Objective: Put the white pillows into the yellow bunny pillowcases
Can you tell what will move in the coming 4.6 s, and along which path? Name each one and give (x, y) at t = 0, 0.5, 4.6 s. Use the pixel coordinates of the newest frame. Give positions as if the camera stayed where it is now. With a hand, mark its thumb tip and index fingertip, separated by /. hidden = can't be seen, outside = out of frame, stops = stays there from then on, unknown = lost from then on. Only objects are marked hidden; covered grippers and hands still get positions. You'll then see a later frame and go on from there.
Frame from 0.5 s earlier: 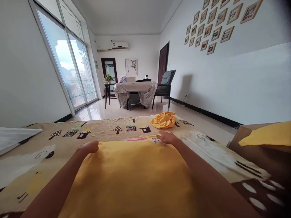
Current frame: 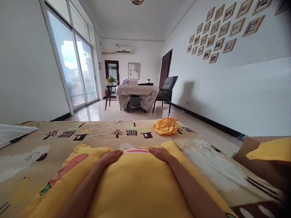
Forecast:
pillow in yellow bunny pillowcase: (134, 185) (131, 184) outside
right hand: (151, 151)/(148, 151) (168, 149)/(169, 145) outside

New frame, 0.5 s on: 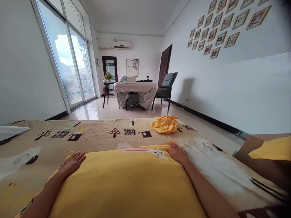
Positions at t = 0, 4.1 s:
pillow in yellow bunny pillowcase: (130, 187) outside
left hand: (84, 158)/(85, 154) outside
right hand: (168, 149)/(169, 144) outside

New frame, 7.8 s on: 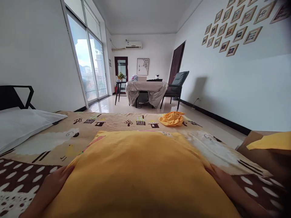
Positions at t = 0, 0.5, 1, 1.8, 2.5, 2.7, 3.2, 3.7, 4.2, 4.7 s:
pillow in yellow bunny pillowcase: (139, 174) (140, 173) (142, 172) (141, 169) (143, 164) (145, 168) (144, 172) (142, 170) (141, 163) (143, 165)

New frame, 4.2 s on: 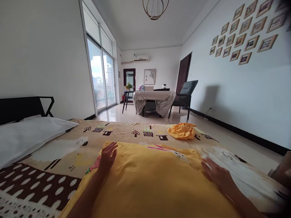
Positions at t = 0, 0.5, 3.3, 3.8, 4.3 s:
pillow in yellow bunny pillowcase: (150, 182) (152, 186) hidden hidden (155, 201)
left hand: (117, 151)/(120, 147) (149, 204)/(155, 182) unknown

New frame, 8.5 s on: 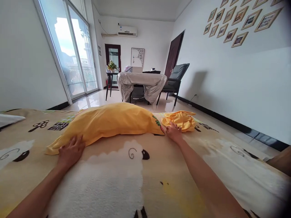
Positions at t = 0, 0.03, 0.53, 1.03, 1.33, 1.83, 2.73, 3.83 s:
pillow in yellow bunny pillowcase: (111, 121) (112, 121) (103, 124) stops
empty yellow bunny pillowcase: (180, 121) (180, 121) (193, 118) outside outside outside outside hidden
left hand: (82, 141)/(81, 135) (82, 142)/(82, 136) (99, 150)/(103, 141) (150, 194)/(151, 184) (141, 191)/(130, 151) (92, 198)/(104, 183) (13, 168)/(22, 163) (73, 202)/(77, 201)
right hand: (165, 130)/(163, 129) (168, 131)/(166, 131) (208, 109)/(203, 104) (181, 205)/(168, 154) outside/(160, 167) (172, 215)/(160, 178) (275, 207)/(249, 177) unknown

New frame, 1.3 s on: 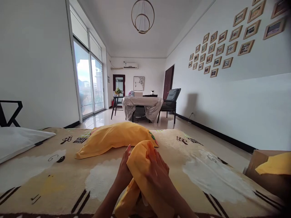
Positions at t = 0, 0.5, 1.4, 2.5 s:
empty yellow bunny pillowcase: (140, 173) (134, 168) (126, 166) (158, 180)
left hand: (137, 162)/(133, 146) (120, 158)/(123, 154) (87, 150)/(87, 150) (108, 168)/(108, 170)
right hand: (145, 173)/(146, 154) (151, 174)/(147, 159) (179, 158)/(175, 151) (222, 151)/(226, 146)

